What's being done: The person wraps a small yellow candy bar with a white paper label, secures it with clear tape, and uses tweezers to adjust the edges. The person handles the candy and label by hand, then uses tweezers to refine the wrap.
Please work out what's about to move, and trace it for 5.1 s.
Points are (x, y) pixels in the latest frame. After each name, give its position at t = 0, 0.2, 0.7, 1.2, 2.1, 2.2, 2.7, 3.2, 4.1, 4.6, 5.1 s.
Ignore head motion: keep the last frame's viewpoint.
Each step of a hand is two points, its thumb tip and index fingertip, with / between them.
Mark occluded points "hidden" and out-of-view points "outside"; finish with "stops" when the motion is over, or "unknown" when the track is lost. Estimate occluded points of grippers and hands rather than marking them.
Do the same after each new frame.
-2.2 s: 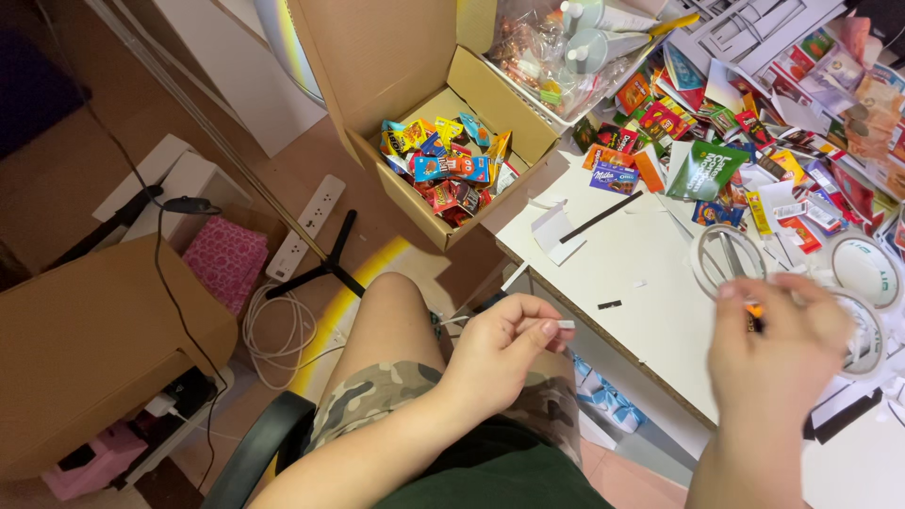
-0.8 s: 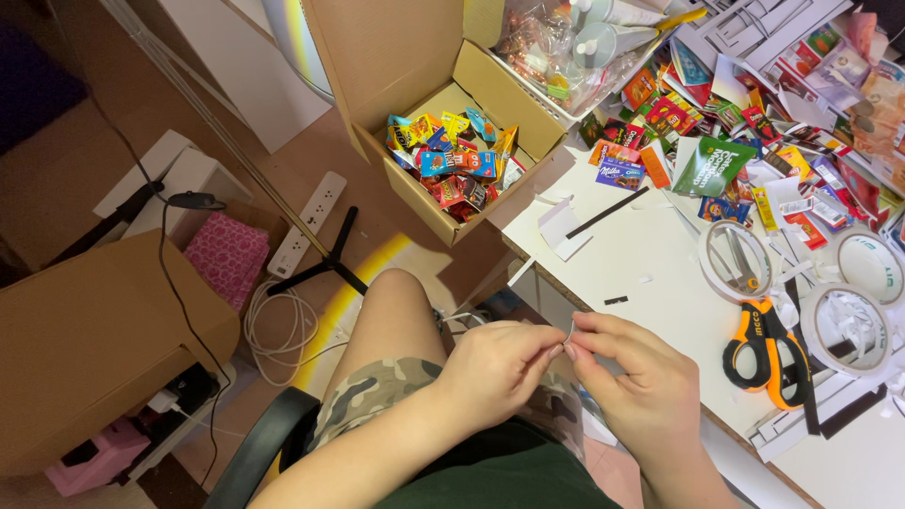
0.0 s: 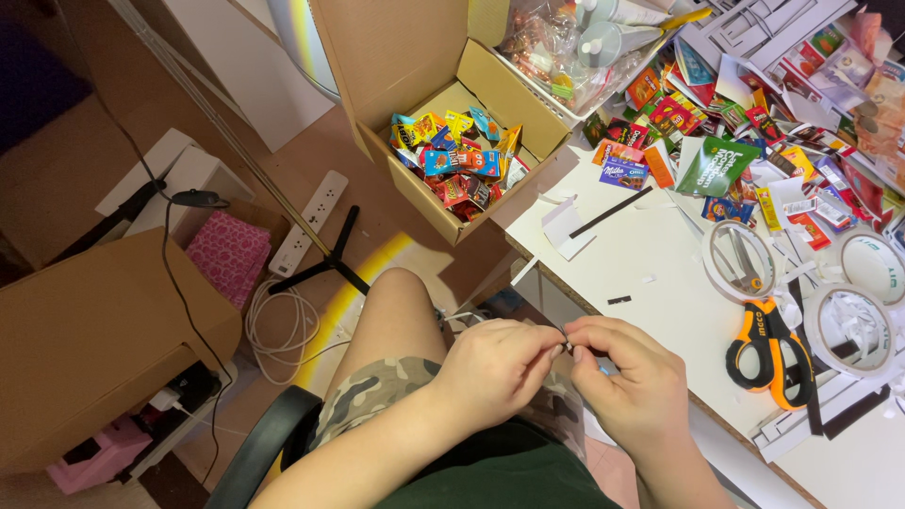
short black adhesive strip: (567, 344) (568, 342) (568, 343) (560, 356) (561, 376) (561, 378) (574, 379) (564, 345) stops
left hand: (555, 346)/(558, 345) (556, 348)/(558, 343) (556, 351)/(560, 354) (551, 359)/(557, 356) (550, 379)/(552, 383) (548, 381)/(558, 387) (563, 380)/(568, 385) (545, 350)/(549, 354) (549, 365)/(551, 365) (551, 360)/(552, 361) (556, 361)/(555, 361)
right hand: (584, 350)/(573, 346) (568, 349)/(569, 341) (585, 346)/(572, 340) (572, 366)/(564, 361) (565, 373)/(584, 399) (570, 374)/(589, 398) (577, 378)/(599, 400) (575, 351)/(577, 347) (573, 365)/(561, 361) (576, 362)/(566, 360) (578, 365)/(573, 366)

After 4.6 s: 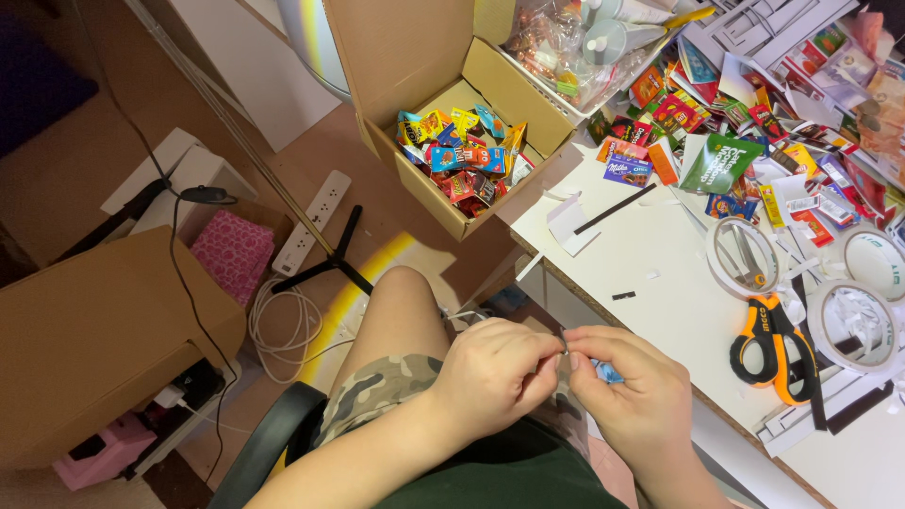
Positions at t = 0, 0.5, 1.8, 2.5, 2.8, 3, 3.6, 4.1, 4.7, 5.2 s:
small yellow candy wrapper with white back: (573, 226) (573, 226) (573, 226) (573, 226) (564, 238) (562, 235) (561, 236) (569, 239) (582, 256) (580, 265)
short black adhesive strip: (564, 345) (567, 345) (600, 318) (590, 242) (580, 258) (575, 258) (571, 256) (573, 253) (575, 251) (584, 264)
long black strip: (615, 208) (615, 208) (615, 208) (615, 208) (615, 208) (615, 208) (615, 208) (628, 200) (647, 222) (647, 222)
left hand: (554, 354)/(555, 355) (559, 355)/(558, 355) (567, 347)/(561, 332) (577, 338)/(572, 265) (576, 346)/(573, 278) (571, 344)/(574, 277) (570, 337)/(574, 277) (568, 318)/(571, 254) (546, 306)/(564, 255) (547, 319)/(552, 267)
right hand: (579, 357)/(569, 354) (580, 360)/(576, 361) (609, 319)/(605, 319) (600, 222)/(601, 219) (592, 253)/(591, 250) (586, 253)/(586, 251) (581, 249)/(590, 255) (576, 245)/(592, 244) (639, 246)/(629, 240) (592, 277)/(606, 261)

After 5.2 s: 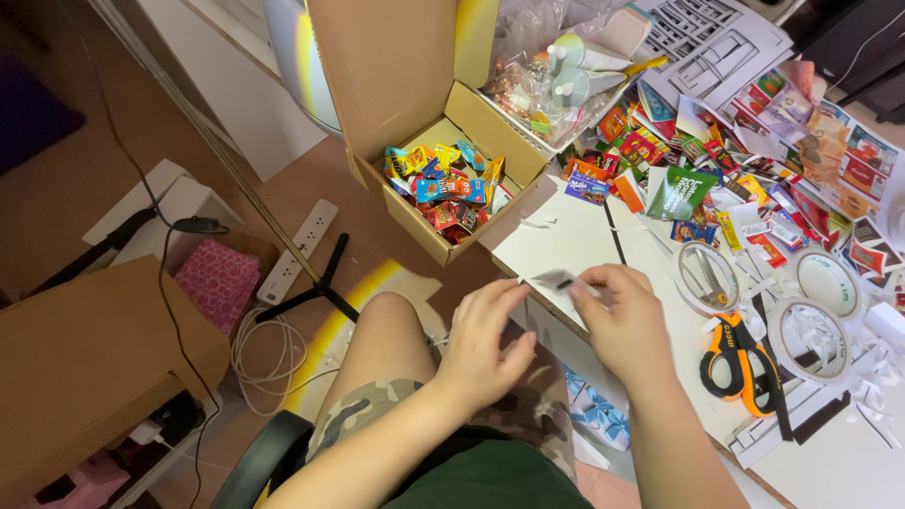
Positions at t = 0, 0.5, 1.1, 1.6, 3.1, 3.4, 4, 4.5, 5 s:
small yellow candy wrapper with white back: (557, 283) (537, 332) (536, 326) (540, 340) (533, 338) (529, 334) (524, 329) (505, 326) (506, 347)
short black adhesive strip: (563, 284) (538, 331) (537, 326) (545, 340) (539, 339) (535, 334) (529, 330) (509, 325) (513, 346)
left hand: (530, 336)/(533, 287) (533, 331)/(535, 330) (537, 351)/(527, 307) (537, 355)/(508, 285) (528, 356)/(514, 291) (528, 357)/(511, 296) (517, 352)/(518, 317) (508, 337)/(501, 322) (503, 353)/(508, 341)
right hand: (571, 296)/(583, 281) (596, 325)/(581, 311) (559, 344)/(557, 340) (553, 348)/(549, 347) (548, 358)/(542, 365) (552, 363)/(545, 369) (560, 351)/(558, 354) (723, 297)/(753, 273) (538, 379)/(533, 363)

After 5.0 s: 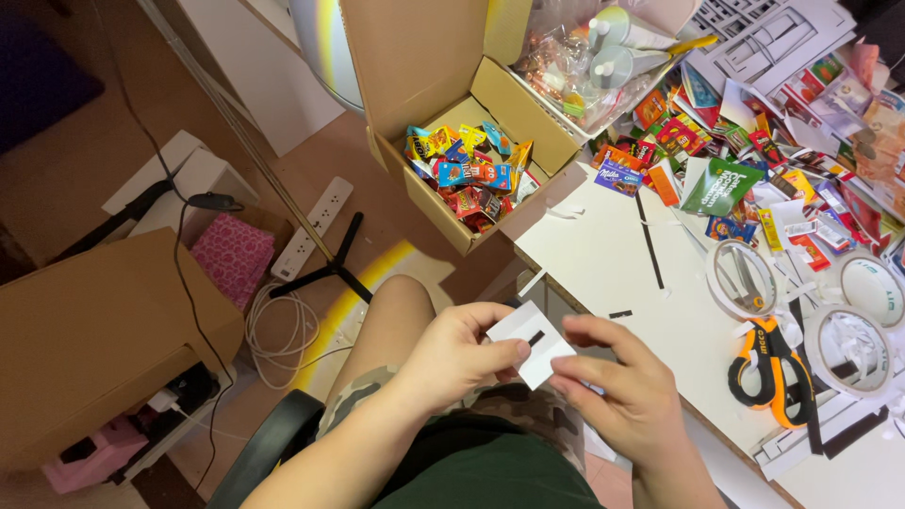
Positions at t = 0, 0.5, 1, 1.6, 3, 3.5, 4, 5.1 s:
small yellow candy wrapper with white back: (532, 344) (538, 351) (559, 348) (558, 349) (548, 338) (543, 334) stops
short black adhesive strip: (534, 339) (540, 359) (556, 356) (555, 358) hidden hidden hidden hidden
left hand: (523, 346)/(528, 333) (526, 340)/(542, 337) (537, 362)/(538, 307) (534, 360)/(531, 297) (541, 370)/(544, 368) (536, 369)/(542, 367) (543, 369)/(539, 367) (520, 340)/(517, 331)
right hand: (560, 375)/(555, 358) (556, 378)/(555, 376) (562, 367)/(565, 376) (558, 365)/(562, 374) (552, 368)/(552, 363) (559, 367)/(555, 364) (556, 364)/(551, 367) (650, 319)/(682, 288)

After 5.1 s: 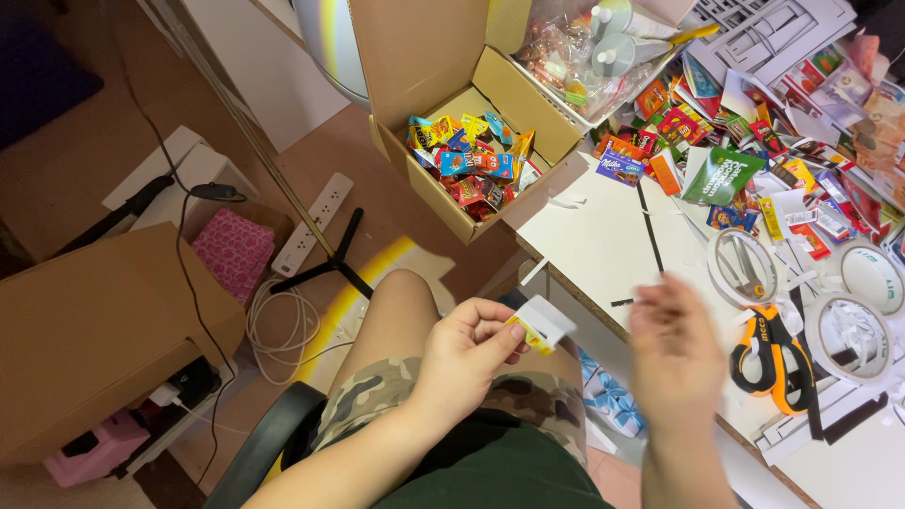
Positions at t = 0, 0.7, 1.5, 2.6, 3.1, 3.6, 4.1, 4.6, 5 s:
small yellow candy wrapper with white back: (540, 325) (539, 335) (538, 333) (542, 360) (538, 353) (534, 372) (535, 371) (532, 363) (539, 351)
left hand: (522, 329)/(519, 321) (518, 331)/(523, 332) (516, 324)/(515, 327) (540, 356)/(529, 362) (539, 356)/(530, 365) (516, 347)/(551, 364) (519, 378)/(547, 387) (525, 362)/(543, 384) (526, 351)/(524, 359)
right hand: (651, 307)/(682, 276) (554, 347)/(545, 333) (554, 351)/(574, 309) (562, 361)/(557, 344) (550, 366)/(554, 350) (565, 361)/(566, 348) (562, 374)/(559, 350) (544, 371)/(549, 350) (547, 356)/(555, 341)

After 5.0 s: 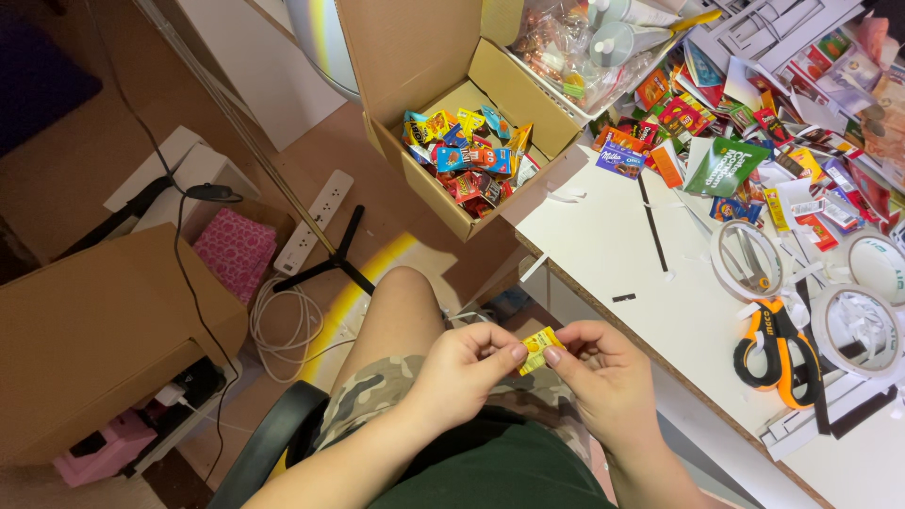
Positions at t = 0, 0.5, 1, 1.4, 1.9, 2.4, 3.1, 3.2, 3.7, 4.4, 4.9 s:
small yellow candy wrapper with white back: (539, 349) (542, 352) (545, 343) (542, 340) (533, 351) (533, 351) (512, 351) (512, 350) (510, 349) (496, 340) (498, 341)
left hand: (525, 349)/(524, 357) (529, 363)/(527, 371) (530, 363)/(526, 360) (523, 353)/(520, 366) (504, 342)/(505, 354) (510, 347)/(537, 345) (493, 330)/(519, 326) (490, 335)/(514, 320) (509, 365)/(511, 329) (493, 346)/(504, 323) (501, 354)/(507, 326)
right hand: (547, 354)/(555, 339) (557, 352)/(566, 341) (564, 348)/(574, 337) (560, 346)/(572, 336) (551, 353)/(562, 343) (550, 364)/(556, 362) (532, 371)/(528, 367) (532, 370)/(530, 368) (544, 365)/(540, 356) (505, 379)/(500, 346) (499, 396)/(495, 342)

